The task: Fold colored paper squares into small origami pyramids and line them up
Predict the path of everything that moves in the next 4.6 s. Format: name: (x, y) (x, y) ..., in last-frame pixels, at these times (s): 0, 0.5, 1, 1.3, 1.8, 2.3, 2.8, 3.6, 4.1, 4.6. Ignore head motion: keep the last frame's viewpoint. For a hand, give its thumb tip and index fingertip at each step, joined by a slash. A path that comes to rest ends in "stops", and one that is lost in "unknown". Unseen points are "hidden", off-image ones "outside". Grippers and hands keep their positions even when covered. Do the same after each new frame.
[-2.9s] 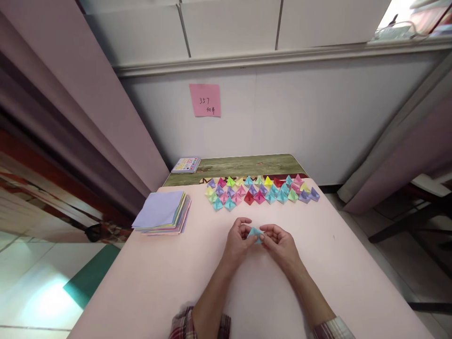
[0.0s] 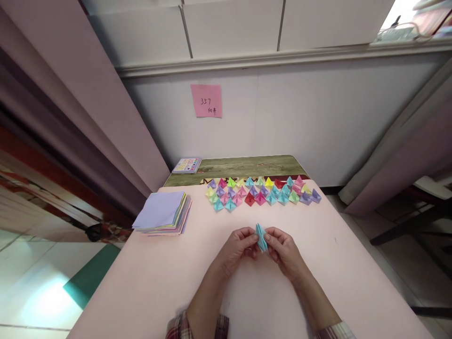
light blue origami pyramid: (261, 238) (259, 235) (258, 234) (257, 236) (259, 233) (255, 228) (259, 229) (260, 230) (261, 233) (259, 238)
left hand: (259, 235)/(259, 241) (261, 236)/(253, 223) (263, 236)/(260, 237) (262, 238)/(261, 239) (255, 230)/(261, 236) (258, 231)/(259, 230) (261, 233)/(255, 229) (260, 233)/(256, 232) (263, 235)/(257, 227) (261, 235)/(259, 239)
right hand: (266, 235)/(263, 238) (263, 234)/(266, 235) (260, 237)/(259, 230) (262, 239)/(256, 235) (267, 239)/(256, 235) (267, 232)/(263, 227) (264, 233)/(264, 238) (265, 234)/(265, 233) (263, 233)/(263, 232) (260, 237)/(260, 237)

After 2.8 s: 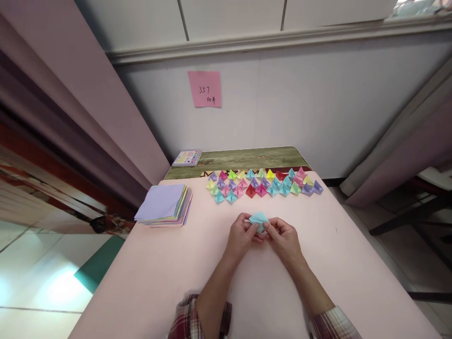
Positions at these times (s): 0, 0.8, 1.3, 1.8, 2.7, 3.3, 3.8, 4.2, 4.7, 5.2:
light blue origami pyramid: (259, 220) (261, 221) (261, 224) (260, 228) (262, 223) (261, 228) (260, 230) (258, 228) (259, 225) (260, 226)
left hand: (262, 224)/(256, 220) (261, 224)/(257, 223) (264, 226)/(257, 218) (262, 226)/(260, 230) (257, 224)/(257, 224) (260, 226)/(259, 234) (262, 229)/(257, 231) (263, 231)/(255, 220) (261, 230)/(262, 228) (265, 230)/(263, 229)
right hand: (265, 224)/(265, 228) (266, 225)/(265, 223) (264, 223)/(264, 223) (261, 228)/(261, 228) (268, 221)/(266, 226) (268, 222)/(266, 230) (265, 227)/(266, 230) (260, 230)/(258, 226) (269, 234)/(258, 227) (262, 230)/(258, 220)

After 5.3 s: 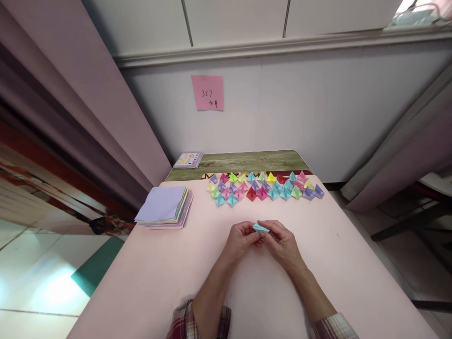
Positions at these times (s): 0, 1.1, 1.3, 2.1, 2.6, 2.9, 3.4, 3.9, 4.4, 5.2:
light blue origami pyramid: (261, 228) (259, 229) (265, 244) (263, 247) (262, 231) stops
left hand: (265, 234)/(263, 233) (251, 219)/(252, 231) (241, 215)/(242, 225) (263, 241)/(266, 235) (253, 229)/(255, 229) (260, 237)/(265, 232) (252, 231)/(262, 232) (260, 234)/(262, 234) (254, 235)/(260, 233) (252, 234)/(257, 228)
right hand: (263, 234)/(258, 224) (260, 236)/(263, 218) (278, 223)/(276, 216) (276, 223)/(275, 229) (274, 224)/(273, 221) (267, 229)/(262, 222) (269, 230)/(267, 227) (271, 232)/(266, 232) (269, 236)/(266, 234) (265, 237)/(263, 236)

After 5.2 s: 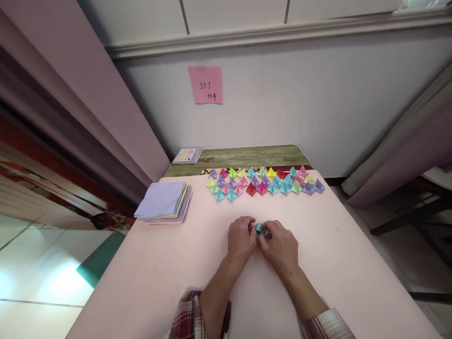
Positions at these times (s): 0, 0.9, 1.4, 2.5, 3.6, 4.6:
light blue origami pyramid: (259, 229) (259, 230) (259, 230) (246, 196) stops
left hand: (251, 229)/(256, 223) (251, 226)/(253, 231) (251, 225)/(251, 230) (230, 208)/(236, 214) (156, 200)/(158, 200) (210, 226)/(213, 222)
right hand: (264, 232)/(262, 231) (262, 231)/(261, 234) (268, 228)/(269, 231) (247, 201)/(246, 203) (256, 247)/(258, 253) (256, 250)/(257, 254)

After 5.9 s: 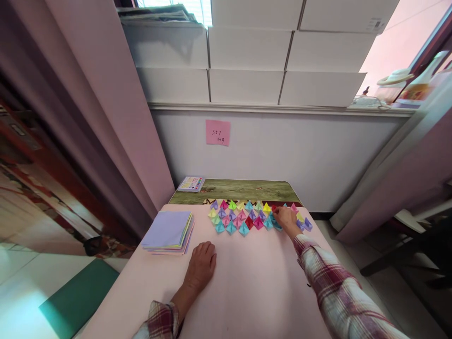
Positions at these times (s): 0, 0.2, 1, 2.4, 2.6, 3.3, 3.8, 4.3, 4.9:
right hand: (276, 214)/(274, 213) (277, 215)/(275, 215) (274, 208)/(275, 209) (256, 212)/(257, 213) (257, 212)/(258, 213) (251, 210)/(252, 211) (247, 214)/(247, 215) (248, 210)/(250, 211) (241, 210)/(240, 211)

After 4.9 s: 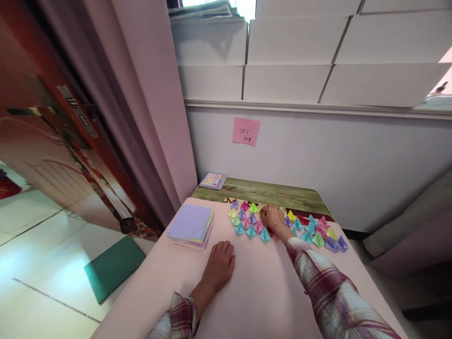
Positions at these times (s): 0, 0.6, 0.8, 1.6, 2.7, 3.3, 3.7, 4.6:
right hand: (263, 213)/(261, 214) (263, 212)/(262, 210) (256, 213)/(257, 215) (266, 208)/(267, 209) (263, 213)/(263, 214) (246, 213)/(247, 214) (252, 211)/(252, 212) (255, 210)/(256, 210)

